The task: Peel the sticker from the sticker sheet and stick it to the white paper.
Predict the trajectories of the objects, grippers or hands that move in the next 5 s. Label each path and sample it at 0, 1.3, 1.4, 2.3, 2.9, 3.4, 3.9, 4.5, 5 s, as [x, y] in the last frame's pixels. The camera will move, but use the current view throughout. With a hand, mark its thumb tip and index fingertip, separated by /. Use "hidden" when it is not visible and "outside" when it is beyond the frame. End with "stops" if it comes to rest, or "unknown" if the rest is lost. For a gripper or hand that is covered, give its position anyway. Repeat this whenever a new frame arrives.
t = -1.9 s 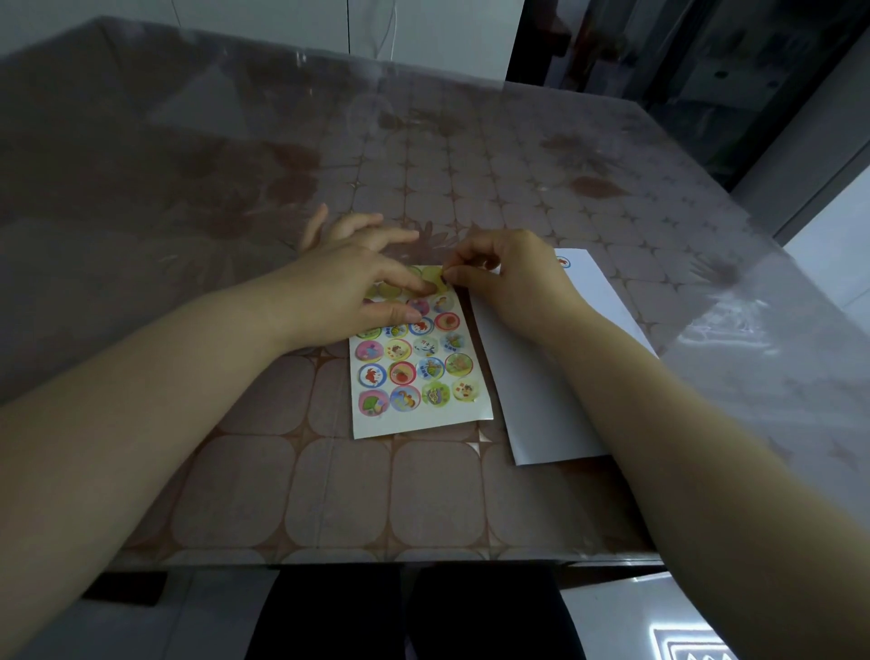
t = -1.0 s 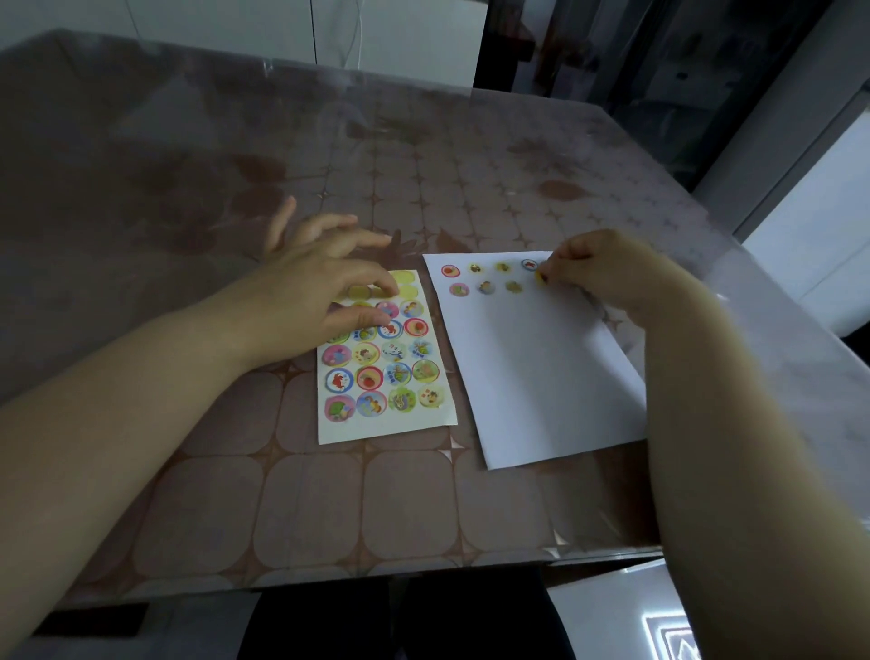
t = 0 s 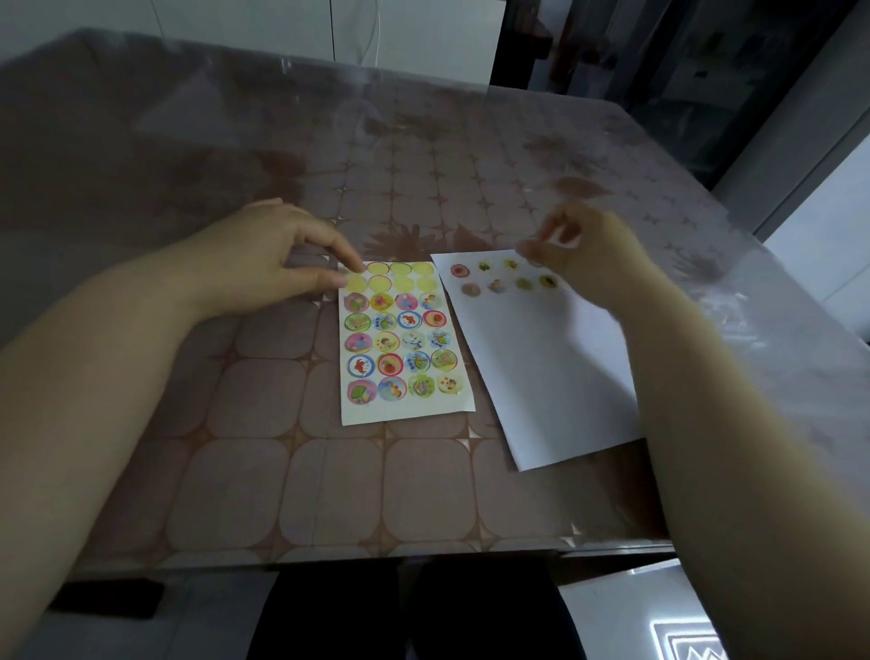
pink and green round sticker: [356, 302] [354, 301] [354, 301] [491, 281] [478, 312] [478, 312] [478, 316] hidden hidden
left hand: [358, 284]/[374, 266] [357, 331]/[383, 257] [357, 330]/[384, 258] [360, 323]/[385, 267] [364, 302]/[380, 248] [355, 273]/[371, 203] [369, 295]/[382, 231] [374, 312]/[388, 244] [385, 326]/[382, 242]
right hand: [515, 247]/[537, 241] [352, 290]/[356, 289] [352, 288]/[353, 288] [482, 280]/[491, 283] [464, 309]/[478, 307] [459, 289]/[491, 291] [431, 284]/[452, 285] [370, 292]/[366, 269] [371, 295]/[368, 287]

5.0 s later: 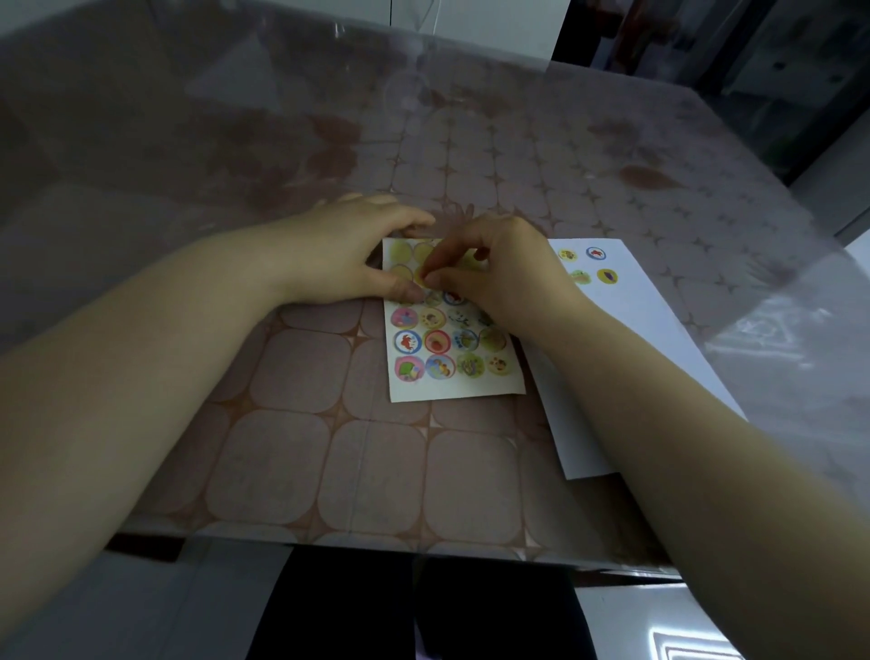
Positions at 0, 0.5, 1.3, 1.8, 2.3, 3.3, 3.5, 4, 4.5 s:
sticker sheet: [447, 321] [458, 324] [438, 298] [439, 283] [443, 273] [440, 273] [445, 275] [428, 265] [444, 266]
yellow and orange round sticker: hidden [433, 286] [428, 264] [423, 248] [427, 240] [426, 241] [471, 255] [577, 288] [567, 300]
green round sticker: hidden [410, 308] [398, 282] [395, 271] [402, 263] [400, 261] hidden hidden hidden
blue and green round sticker: hidden [437, 307] [425, 287] [421, 272] [429, 266] [426, 265] [423, 260] [415, 249] [433, 248]
left hand: [436, 306]/[437, 217] [416, 268]/[443, 161] [408, 247]/[423, 156] [406, 241]/[427, 162] [416, 245]/[421, 149] [423, 218]/[416, 132] [436, 235]/[448, 160] [410, 237]/[429, 188] [421, 242]/[459, 203]
right hand: [422, 272]/[420, 263] [421, 264]/[433, 226] [419, 251]/[431, 224] [415, 241]/[415, 225] [420, 233]/[427, 217] [423, 235]/[427, 227] [435, 223]/[438, 222] [564, 285]/[569, 283] [557, 288]/[561, 280]

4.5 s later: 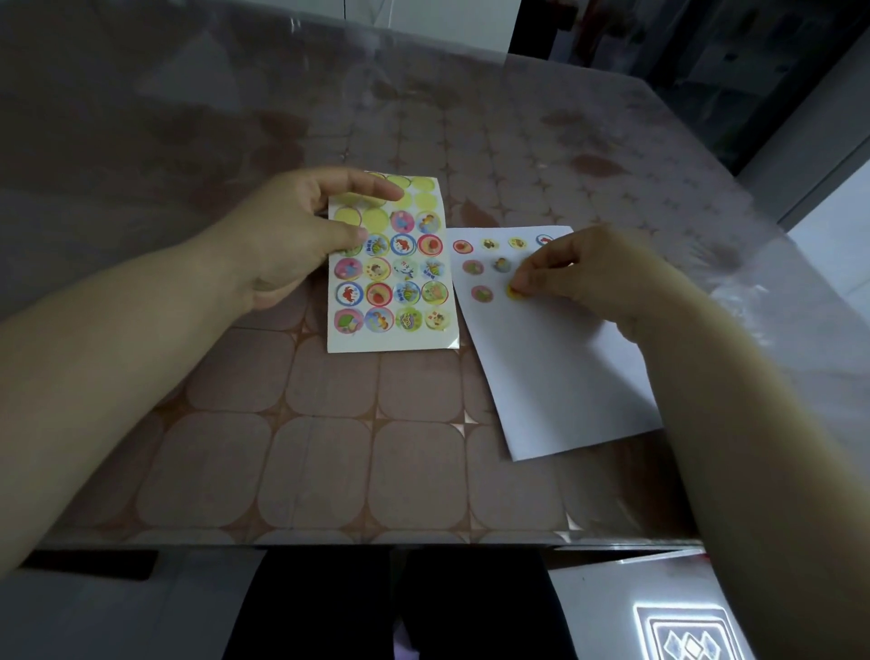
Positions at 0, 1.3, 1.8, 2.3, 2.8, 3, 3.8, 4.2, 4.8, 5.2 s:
sticker sheet: [390, 263] [396, 276] [387, 279] [375, 268] [394, 274] [394, 286] [392, 307] stops
pink round sticker: [402, 222] hidden [416, 244] [547, 293] [547, 289] [547, 290] hidden hidden hidden [540, 284]
pale blue and yellow round sticker: [428, 223] hidden hidden [425, 248] [433, 242] [429, 259] [429, 268] [426, 269] [427, 267] [476, 216]
left hand: [369, 239]/[403, 199] [400, 256]/[416, 168] [412, 261]/[413, 154] [389, 247]/[373, 117] [395, 243]/[377, 121] [398, 260]/[376, 130] [419, 286]/[430, 229] [419, 302]/[422, 274] [422, 304]/[425, 274] [420, 307]/[436, 283]
right hand: [507, 280]/[510, 272] [414, 241]/[412, 231] [418, 236]/[422, 230] [535, 297]/[542, 268] [532, 290]/[550, 267] [535, 287]/[564, 264] [426, 255]/[429, 245] [423, 262]/[425, 260] [424, 255]/[426, 256] [468, 213]/[476, 217]

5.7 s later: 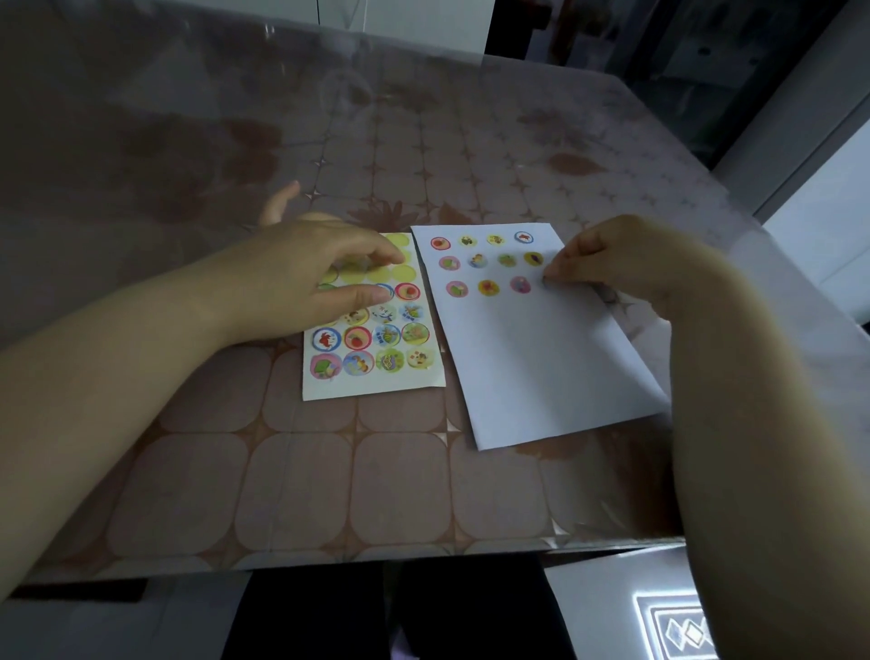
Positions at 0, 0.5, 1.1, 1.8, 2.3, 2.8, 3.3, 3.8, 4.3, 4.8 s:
green round sticker: hidden hidden [324, 298] [320, 301] [353, 231] [468, 310] [468, 316] [467, 318] hidden hidden
left hand: [392, 292]/[406, 255] [388, 298]/[410, 251] [330, 287]/[345, 241] [322, 325]/[354, 247] [327, 326]/[356, 256] [321, 314]/[352, 244] [330, 307]/[359, 241] [335, 309]/[363, 244] [338, 313]/[357, 220] [339, 320]/[356, 236]
right hand: [539, 277]/[548, 278] [535, 284]/[572, 259] [363, 305]/[350, 281] [316, 292]/[312, 278] [346, 224]/[349, 228] [460, 301]/[463, 301] [457, 307]/[460, 304] [455, 298]/[491, 292] [340, 285]/[344, 254] [335, 279]/[334, 253]

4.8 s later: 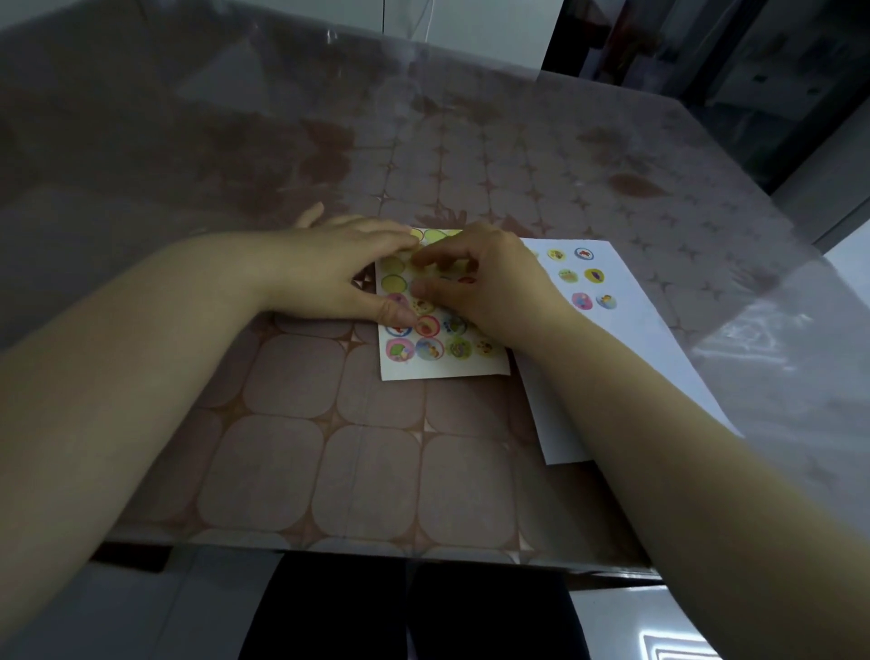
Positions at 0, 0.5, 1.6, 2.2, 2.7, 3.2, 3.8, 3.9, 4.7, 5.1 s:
blue and green round sticker: [417, 282] [421, 239] [573, 322] [566, 329] [566, 332] hidden hidden hidden hidden hidden
left hand: [411, 318]/[424, 239] [412, 324]/[422, 241] [418, 310]/[448, 233] [421, 318]/[446, 240] [432, 313]/[451, 245] [424, 301]/[442, 262] [438, 325]/[451, 244] [436, 325]/[450, 245] [442, 326]/[458, 273] [442, 330]/[458, 270]
right hand: [405, 279]/[404, 254] [423, 233]/[420, 245] [561, 310]/[563, 316] [554, 315]/[559, 316] [541, 277]/[567, 274] [440, 279]/[432, 271] [436, 283]/[434, 262] [437, 283]/[432, 264] [450, 285]/[456, 260] [447, 288]/[444, 266]

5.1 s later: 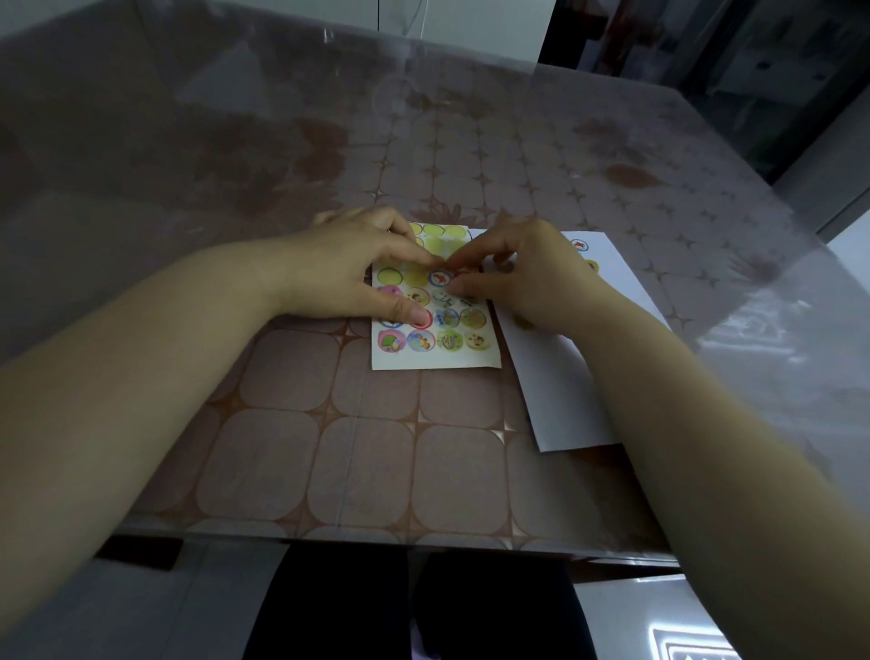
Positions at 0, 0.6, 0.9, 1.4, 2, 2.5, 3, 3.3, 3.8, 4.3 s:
left hand: [436, 324]/[451, 264] [435, 324]/[444, 245] [430, 313]/[439, 226] [433, 318]/[443, 239] [436, 319]/[445, 258] [427, 318]/[444, 253] [430, 319]/[448, 253] [433, 322]/[445, 251] [431, 319]/[437, 245] [424, 317]/[438, 248]
right hand: [441, 282]/[438, 261] [434, 278]/[441, 253] [433, 278]/[431, 261] [431, 276]/[430, 249] [431, 276]/[435, 261] [433, 277]/[436, 262] [431, 270]/[430, 254] [433, 272]/[429, 256] [450, 261]/[446, 240] [454, 272]/[442, 240]

